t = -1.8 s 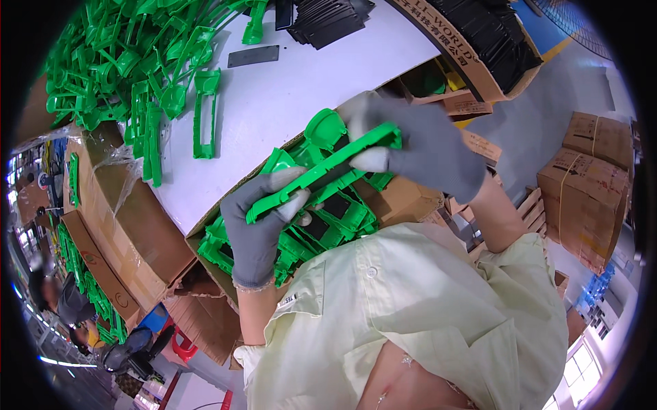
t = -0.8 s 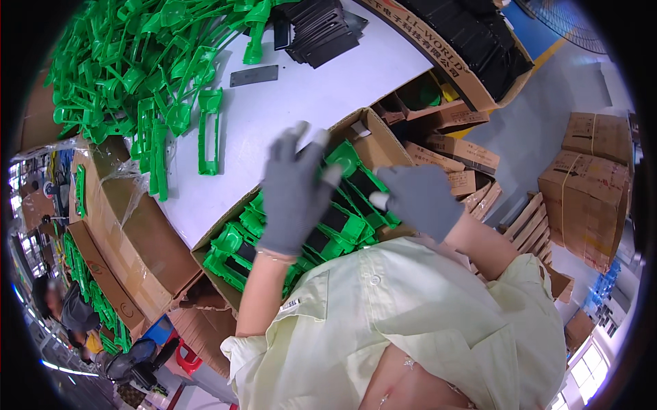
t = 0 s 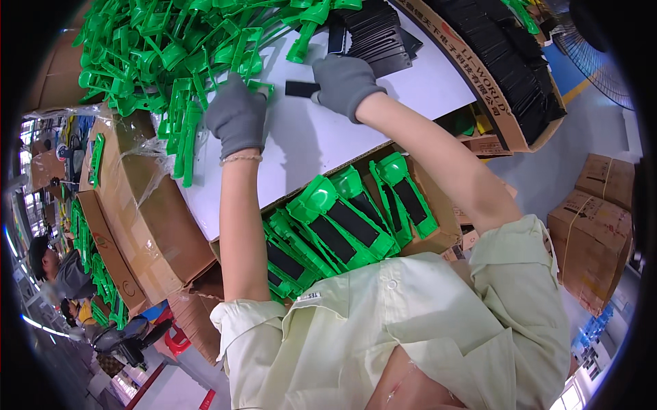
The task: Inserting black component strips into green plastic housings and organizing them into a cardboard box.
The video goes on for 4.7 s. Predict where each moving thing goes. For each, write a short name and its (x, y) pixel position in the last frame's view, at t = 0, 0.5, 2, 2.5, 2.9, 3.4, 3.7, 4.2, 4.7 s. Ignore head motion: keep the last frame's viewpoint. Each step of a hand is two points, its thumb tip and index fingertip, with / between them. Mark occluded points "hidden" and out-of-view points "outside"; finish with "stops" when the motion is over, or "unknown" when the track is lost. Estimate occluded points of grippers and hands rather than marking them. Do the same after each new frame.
green plastic housing: (259, 102) (250, 135) (357, 182) (356, 184) (377, 210) (396, 199) stops
black strip: (305, 89) (352, 104) (372, 182) (366, 184) (382, 213) (399, 206) stops
stack of black strips: (374, 39) (374, 39) (374, 39) (374, 39) (374, 39) (375, 42) (377, 47) (368, 61) (351, 67)
left hand: (262, 95)/(240, 86) (254, 97)/(270, 78) (331, 202)/(341, 178) (337, 200)/(337, 185) (361, 212)/(357, 202) (373, 179)/(364, 142) (366, 45)/(354, 17) (387, 87)/(380, 38) (231, 65)/(214, 52)
right hand: (318, 89)/(324, 74) (361, 119)/(374, 107) (390, 178)/(397, 161) (401, 163)/(419, 124) (405, 213)/(418, 197) (404, 74)/(402, 55) (396, 77)/(397, 46) (393, 101)/(396, 77) (386, 110)/(391, 90)

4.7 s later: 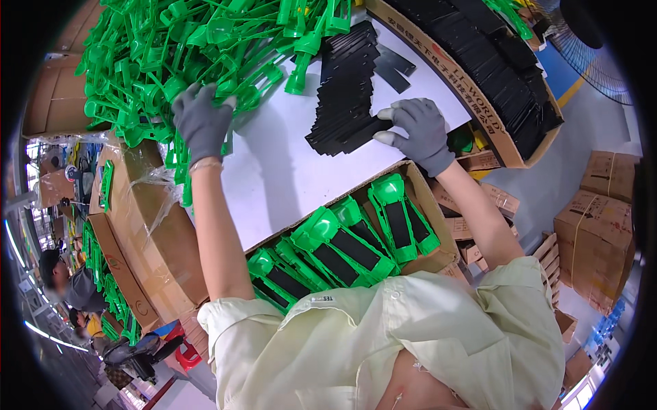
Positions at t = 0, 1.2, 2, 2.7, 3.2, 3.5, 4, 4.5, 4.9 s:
green plastic housing: hidden (334, 209) (386, 253) (353, 242) stops
black strip: hidden (348, 209) (392, 256) (356, 249) stops
bunch of green housings: hidden hidden hidden (145, 87) (145, 83) (162, 125) (198, 149) (216, 169) (216, 169)
left hand: (230, 98)/(212, 85) (311, 229)/(317, 209) (376, 252)/(373, 236) (185, 97)/(156, 84) (159, 80)/(141, 64) (173, 119)/(164, 97) (222, 188)/(229, 168) (269, 211)/(281, 187) (294, 239)/(243, 187)
right hand: (381, 136)/(385, 116) (364, 201)/(370, 186) (412, 258)/(421, 249) (414, 259)/(433, 228) (379, 160)/(384, 140) (358, 117)/(361, 105) (369, 123)/(371, 114) (303, 210)/(290, 137) (370, 261)/(336, 218)

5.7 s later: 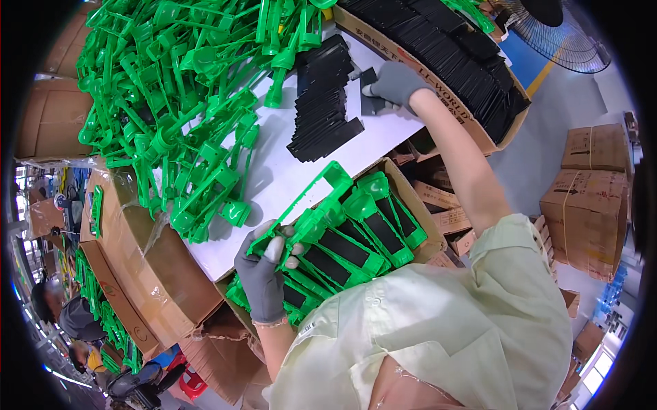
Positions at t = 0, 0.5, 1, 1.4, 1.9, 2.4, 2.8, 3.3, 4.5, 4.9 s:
green plastic housing: (302, 209) (309, 207) (337, 223) (345, 225) (374, 249) (364, 254) (342, 251) (342, 251) (342, 251) hidden
black strip: (382, 87) (395, 137) (359, 211) (362, 217) (377, 249) (360, 249) (347, 248) (347, 248) (347, 248) hidden
black strip: (368, 92) (368, 92) (368, 92) (368, 92) (368, 92) (370, 105) (371, 103) (385, 91) (349, 224) (355, 228)
green plastic housing: hidden hidden hidden hidden hidden hidden hidden (175, 203) (333, 238) (342, 238)
left hand: (278, 240)/(275, 221) (287, 231)/(287, 215) (318, 233)/(320, 214) (338, 234)/(337, 218) (362, 251)/(361, 239) (363, 221)/(336, 190) (178, 228)/(171, 198) (188, 227)/(174, 208) (309, 242)/(307, 221) (327, 244)/(324, 223)
right hand: (368, 86)/(380, 83) (392, 135)/(393, 129) (371, 204)/(367, 200) (371, 211)/(375, 204) (404, 247)/(408, 231) (378, 107)/(396, 94) (369, 103)/(387, 93) (377, 96)/(386, 86) (370, 210)/(364, 196) (366, 218)/(369, 201)

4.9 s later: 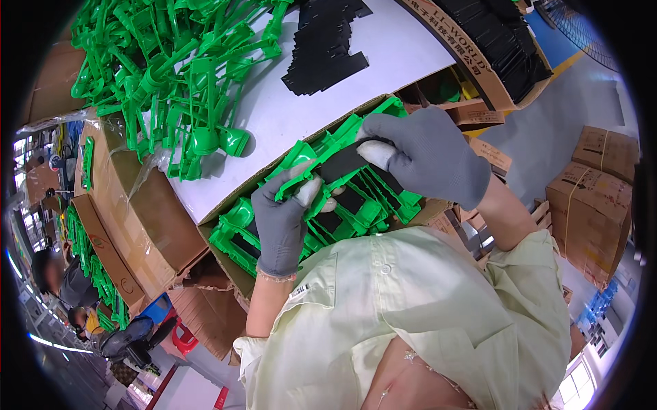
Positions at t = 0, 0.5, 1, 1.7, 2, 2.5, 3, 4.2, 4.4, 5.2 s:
black strip: (347, 160) (372, 185) (379, 181) (379, 181) (379, 181) (379, 181) (379, 181) hidden hidden hidden
green plastic housing: (328, 164) (369, 181) (371, 178) (371, 178) (371, 178) (371, 178) (371, 178) hidden hidden hidden
green plastic housing: hidden hidden hidden (182, 120) (255, 115) (334, 151) (330, 165) (374, 179) stops
black strip: (346, 68) (346, 68) (346, 68) (333, 79) (380, 86) (353, 151) (344, 164) (379, 181) stops
green plastic housing: hidden hidden hidden hidden hidden hidden (204, 136) (198, 137) (165, 131) (214, 142)
left hand: (317, 182)/(315, 159) (351, 184)/(346, 168) (344, 168)/(321, 115) (199, 150)/(195, 122) (224, 163)/(226, 141) (308, 183)/(312, 160) (310, 187)/(311, 171) (187, 170)/(176, 162) (146, 157)/(139, 154) (197, 180)/(191, 167)
right hand: (362, 153)/(367, 136) (398, 192)/(408, 178) (376, 89)/(380, 62) (342, 78)/(336, 62) (383, 67)/(376, 56) (379, 137)/(370, 126) (368, 147)/(380, 110) (361, 74)/(361, 58) (352, 75)/(353, 59) (339, 89)/(332, 71)

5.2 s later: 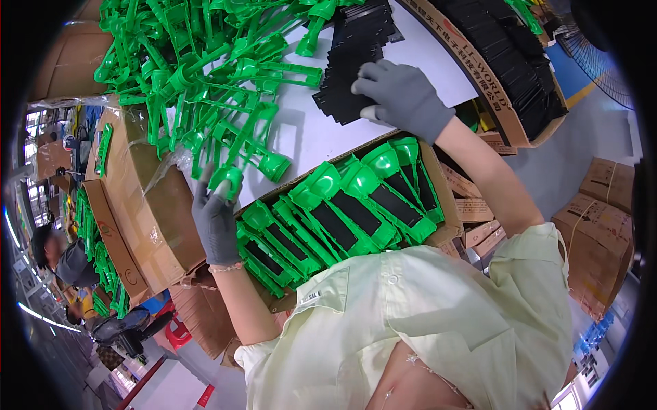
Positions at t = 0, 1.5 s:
green plastic housing: (244, 151) (344, 180)
left hand: (219, 182)/(213, 169) (328, 201)/(330, 176)
right hand: (367, 110)/(362, 92) (380, 163)/(377, 152)

